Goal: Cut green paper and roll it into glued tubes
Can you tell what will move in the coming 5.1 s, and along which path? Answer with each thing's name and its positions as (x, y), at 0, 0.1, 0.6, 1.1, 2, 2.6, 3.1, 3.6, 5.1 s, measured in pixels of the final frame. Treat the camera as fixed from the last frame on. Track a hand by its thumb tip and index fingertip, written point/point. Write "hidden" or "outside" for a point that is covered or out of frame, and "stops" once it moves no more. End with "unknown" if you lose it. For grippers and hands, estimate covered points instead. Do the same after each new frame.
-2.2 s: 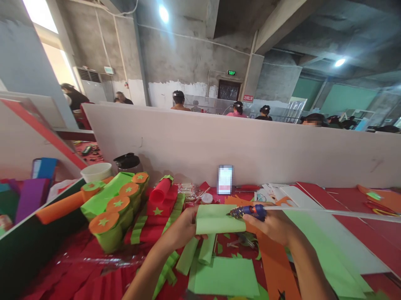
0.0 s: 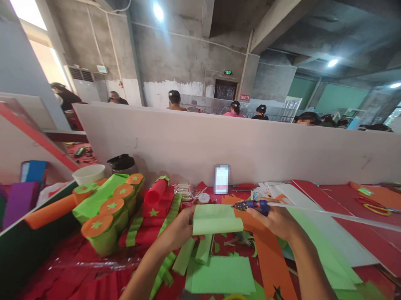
blue hot glue gun: (254, 206) (254, 206) (248, 207) (241, 209) (238, 211) (249, 209) (234, 212) (236, 211) (244, 210)
light green paper sheet roll: (217, 219) (217, 219) (219, 221) (224, 225) (226, 229) (222, 224) stops
left hand: (201, 233)/(216, 217) (201, 233)/(216, 217) (205, 234)/(217, 214) (215, 236)/(222, 219) (213, 239)/(223, 223) (214, 237)/(219, 216) (215, 238)/(220, 218) (212, 237)/(221, 219) (214, 235)/(220, 216)
right hand: (251, 209)/(253, 213) (250, 209)/(252, 213) (243, 210)/(250, 218) (237, 213)/(243, 219) (232, 214)/(243, 222) (245, 212)/(246, 218) (227, 215)/(238, 221) (230, 215)/(242, 222) (239, 214)/(247, 220)

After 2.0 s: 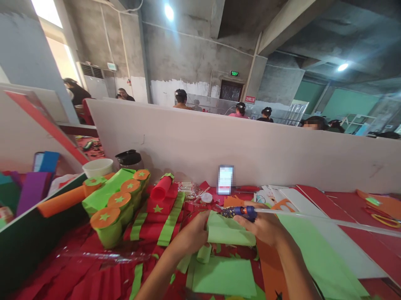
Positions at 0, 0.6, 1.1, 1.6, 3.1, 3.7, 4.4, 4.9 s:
blue hot glue gun: (242, 212) (253, 211) (238, 213) (240, 213) (248, 212) (253, 210) (252, 211) (255, 208)
light green paper sheet roll: (230, 230) (225, 225) (228, 228) (228, 228) (227, 225) (226, 223) stops
left hand: (216, 238)/(227, 223) (217, 236)/(223, 217) (218, 238)/(224, 218) (215, 237)/(224, 219) (217, 234)/(224, 217) (217, 233)/(223, 217) stops
right hand: (236, 215)/(247, 224) (249, 214)/(250, 220) (231, 215)/(241, 223) (234, 216)/(246, 224) (243, 215)/(251, 223) (249, 214)/(251, 219) (247, 213)/(251, 219) (250, 211)/(254, 217)

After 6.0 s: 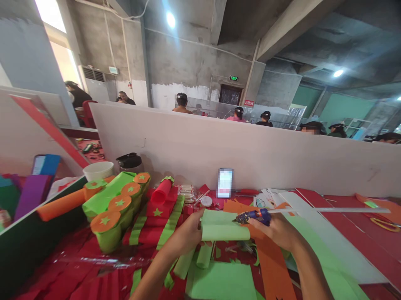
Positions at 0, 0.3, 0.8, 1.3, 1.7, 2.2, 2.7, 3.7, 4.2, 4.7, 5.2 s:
blue hot glue gun: (256, 217) (257, 213) (258, 214) (242, 217) (236, 218) (256, 213) (269, 206) hidden hidden (259, 225) (261, 224)
light green paper sheet roll: (225, 226) (225, 226) (224, 225) (228, 230) (228, 233) (223, 225) (218, 219) (227, 243) (223, 239) (216, 236) (223, 227)
left hand: (215, 238)/(222, 220) (214, 237)/(222, 220) (213, 237)/(221, 217) (218, 240)/(224, 220) (214, 241)/(224, 221) (212, 237)/(220, 218) (203, 233)/(219, 220) (210, 249)/(224, 239) (209, 246)/(221, 230) (200, 244)/(214, 224) (213, 242)/(222, 223)
right hand: (252, 219)/(255, 228) (253, 216)/(256, 224) (254, 217)/(260, 229) (238, 220)/(245, 228) (232, 221)/(241, 229) (252, 216)/(255, 226) (276, 209)/(262, 216) unknown

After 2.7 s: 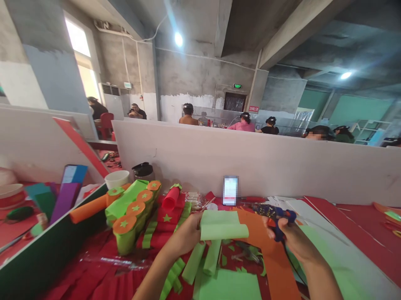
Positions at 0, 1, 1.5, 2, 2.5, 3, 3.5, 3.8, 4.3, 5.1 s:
blue hot glue gun: (272, 213) hidden hidden (265, 233) (267, 232) (268, 231) stops
light green paper sheet roll: (223, 225) (231, 249) (227, 244) (221, 242) (228, 233) (231, 234) (230, 237) stops
left hand: (209, 238)/(223, 227) (215, 254)/(228, 245) (214, 251)/(225, 236) (206, 248)/(219, 230) (218, 246)/(226, 229) (224, 248)/(228, 234) (222, 245)/(225, 232) (220, 248)/(228, 242) (219, 248)/(228, 240) (220, 246)/(230, 237)

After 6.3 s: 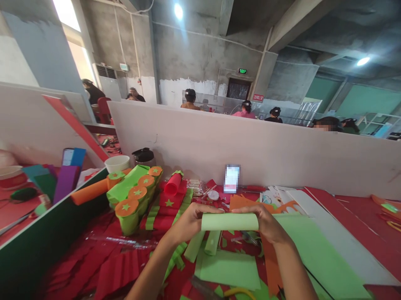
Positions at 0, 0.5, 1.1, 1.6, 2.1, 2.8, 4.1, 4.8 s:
light green paper sheet roll: (230, 222) (227, 216) (228, 208) (227, 212) (243, 215) (246, 213) (240, 220) (232, 243)
light green paper tube: (212, 242) (212, 242) (212, 242) (212, 242) (212, 242) (227, 207) (216, 197) (212, 243)
left hand: (219, 225)/(225, 218) (216, 219)/(222, 213) (210, 207)/(211, 205) (209, 209)/(209, 209) (219, 217)/(218, 214) (227, 220)/(227, 203) (218, 207)/(217, 195) (208, 233)/(214, 219)
right hand: (242, 220)/(233, 213) (243, 214)/(237, 209) (246, 205)/(246, 203) (237, 218)/(235, 196) (232, 215)/(239, 216) (242, 198)/(239, 201) (231, 201)/(234, 198) (218, 215)/(221, 202)

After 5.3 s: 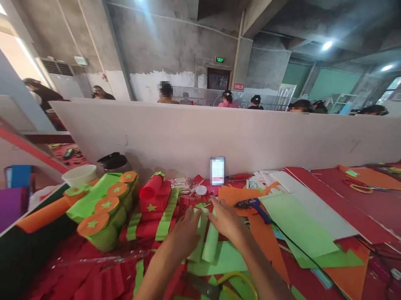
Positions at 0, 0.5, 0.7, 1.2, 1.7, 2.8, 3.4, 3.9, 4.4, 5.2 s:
left hand: (192, 238)/(201, 213) (193, 231)/(202, 213) (195, 227)/(203, 212) (203, 230)/(211, 217) (206, 227)/(212, 217) (205, 229)/(210, 219) (206, 230)/(210, 220) (206, 231)/(212, 222) stops
right hand: (208, 214)/(209, 202) (208, 225)/(204, 210) (214, 222)/(209, 210) (276, 237)/(276, 246) (340, 285)/(309, 254) (346, 270)/(333, 263) (353, 274)/(339, 277) (348, 268)/(335, 272) (334, 269)/(327, 269) (351, 263)/(337, 264)

